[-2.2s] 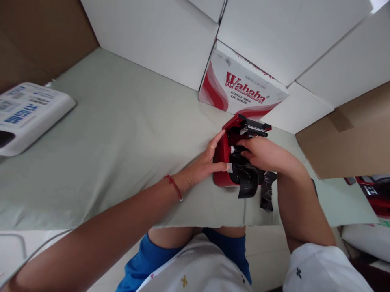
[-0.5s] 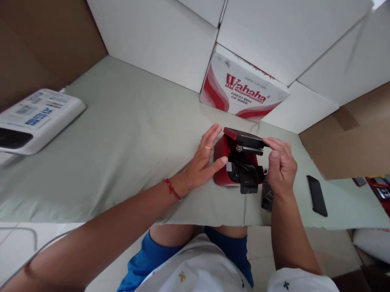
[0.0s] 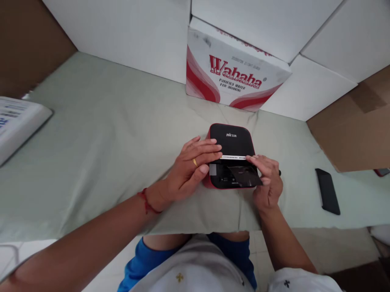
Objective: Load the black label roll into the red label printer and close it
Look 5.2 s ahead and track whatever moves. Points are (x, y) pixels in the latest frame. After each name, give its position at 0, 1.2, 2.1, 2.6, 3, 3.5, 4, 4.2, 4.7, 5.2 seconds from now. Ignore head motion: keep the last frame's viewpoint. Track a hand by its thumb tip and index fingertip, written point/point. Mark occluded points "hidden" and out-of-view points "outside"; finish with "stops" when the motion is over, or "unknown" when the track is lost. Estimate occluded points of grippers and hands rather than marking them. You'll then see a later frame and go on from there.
red and black label printer: (230, 156) (231, 150) (226, 152) (231, 153) (230, 154) (232, 156) (226, 146) (226, 146) (224, 151) (231, 156)
black label roll: (244, 175) (230, 161) (231, 150) (267, 184) (248, 208) stops
black label roll with crinkled tail: (262, 194) (262, 194) (262, 194) (267, 184) (270, 179) (293, 215) (233, 156) (232, 159) (229, 167) (236, 180)
left hand: (207, 168)/(225, 157) (217, 171)/(208, 124) (215, 169)/(215, 129) (214, 168)/(214, 128) (214, 167)/(214, 129) (214, 166)/(212, 128) (212, 197)/(230, 184) (219, 198)/(235, 191) (221, 192)/(234, 196) (218, 188)/(232, 198)
right hand: (263, 181)/(248, 160) (247, 206)/(232, 182) (234, 154)/(232, 150) (271, 177)/(268, 176) (279, 170)/(273, 166) (287, 205)/(272, 196) (236, 155)/(226, 148) (233, 154)/(223, 149) (262, 118)/(256, 112) (257, 164)/(244, 152)

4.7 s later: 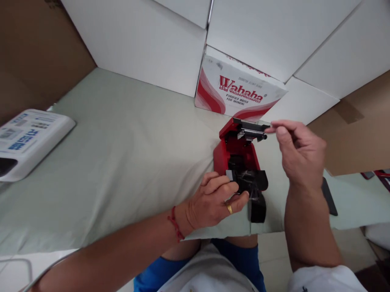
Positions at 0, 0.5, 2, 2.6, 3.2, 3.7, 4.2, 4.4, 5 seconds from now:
red and black label printer: (239, 158) (246, 162) (244, 164) (236, 160) (242, 162) (241, 163) (237, 161) stops
black label roll: (258, 211) (258, 211) (258, 211) (258, 211) (258, 211) (261, 195) (248, 166) (246, 172) (243, 173)
black label roll with crinkled tail: (243, 172) (249, 184) (250, 185) (242, 169) (293, 184) (279, 204) stops
left hand: (235, 196)/(249, 198) (232, 192)/(247, 200) (225, 177)/(219, 133) (224, 159)/(215, 136) (219, 151)/(216, 138) (219, 150)/(217, 143) (215, 149)/(215, 142) (210, 147)/(212, 143) (209, 127)/(215, 119)
right hand: (272, 130)/(264, 125) (266, 168)/(254, 159) (260, 203)/(250, 190) (243, 161)/(238, 159) (292, 181)/(285, 175) (260, 180)/(254, 178) (250, 164)/(239, 163) (240, 162)/(235, 164) (247, 202)/(249, 181)

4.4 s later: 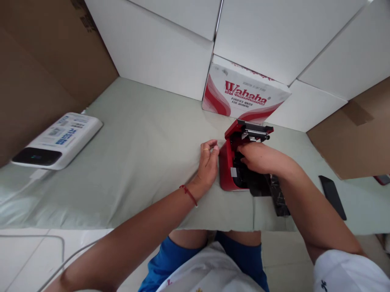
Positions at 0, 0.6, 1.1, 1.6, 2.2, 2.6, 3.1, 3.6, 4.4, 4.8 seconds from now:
red and black label printer: (238, 158) (238, 158) (248, 161) (244, 160) (244, 161) (241, 155) stops
black label roll: (249, 169) (246, 169) (253, 184) (252, 182) (253, 183) (248, 170) (249, 158) (274, 190) (261, 212) (261, 212)
black label roll with crinkled tail: (279, 199) (279, 199) (279, 199) (279, 199) (279, 199) (279, 199) (279, 199) (287, 195) (303, 186) (248, 159)
left hand: (216, 146)/(217, 142) (215, 126)/(220, 119) (247, 147)/(252, 152) (237, 163)/(246, 165) (235, 175)/(226, 133) (235, 169)/(229, 133) (216, 160)/(215, 162) (225, 151)/(207, 157) (215, 160)/(215, 159) (215, 161)/(216, 161)
right hand: (244, 161)/(239, 162) (250, 197)/(251, 177) (262, 196)/(256, 186) (263, 194)/(256, 186) (267, 205)/(258, 191) (257, 162)/(250, 164) (252, 160)/(247, 157) (277, 184)/(272, 180) (305, 191)/(289, 182) (249, 159)/(241, 156)

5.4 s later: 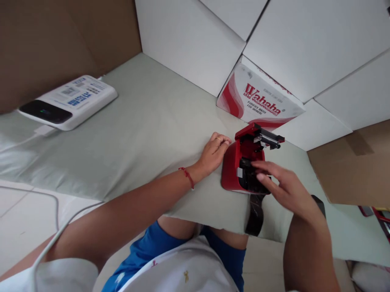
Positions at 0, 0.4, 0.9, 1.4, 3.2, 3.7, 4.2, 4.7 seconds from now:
black label roll: (255, 217) (255, 217) (255, 217) (255, 217) (255, 217) (255, 217) (260, 206) (293, 216)
black label roll with crinkled tail: (250, 170) (251, 175) (255, 183) (262, 173) hidden (297, 175) (283, 189) (268, 204)
left hand: (226, 141)/(231, 144) (235, 122)/(240, 120) (257, 139)/(256, 152) (242, 167)/(247, 171) (231, 143)/(236, 138) (232, 149)/(234, 142) stops
right hand: (256, 176)/(249, 165) (260, 197)/(254, 189) (262, 202)/(255, 194) (282, 188)/(273, 168) unknown

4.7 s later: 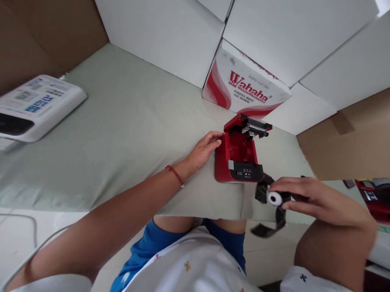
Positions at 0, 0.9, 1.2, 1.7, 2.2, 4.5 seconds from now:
black label roll: (280, 199) (238, 161) (240, 164) (245, 176) (252, 174) hidden
left hand: (220, 141)/(223, 136) (220, 138)/(224, 137) (219, 129)/(220, 125) (251, 124)/(248, 132) (232, 160)/(246, 157) (230, 166)/(226, 133)
right hand: (273, 199)/(260, 192) (245, 157)/(237, 147) (244, 188)/(251, 167) (251, 199)/(249, 180) (271, 173)/(256, 157) unknown

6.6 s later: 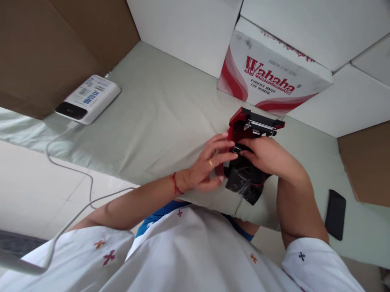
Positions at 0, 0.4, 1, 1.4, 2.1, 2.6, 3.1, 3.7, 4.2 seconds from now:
red and black label printer: (245, 142) (245, 142) (243, 152) (246, 152) (246, 152) (245, 149) stops
black label roll with crinkled tail: (243, 158) (244, 167) (246, 179) (250, 161) (253, 159) (243, 155) (245, 149) (271, 163) (294, 174)
left hand: (225, 180)/(239, 155) (231, 181)/(238, 180) (234, 179)/(237, 181) (222, 172)/(235, 146) (227, 162)/(223, 127) (227, 163)/(225, 125) (227, 161)/(227, 126) (227, 162)/(229, 127) (227, 161)/(231, 129)
right hand: (242, 152)/(236, 148) (240, 154)/(236, 151) (269, 162)/(259, 149) (274, 173)/(259, 158) (249, 173)/(264, 150) (252, 169)/(248, 165) (278, 153)/(276, 148) (342, 152)/(360, 150) (289, 187)/(283, 184)

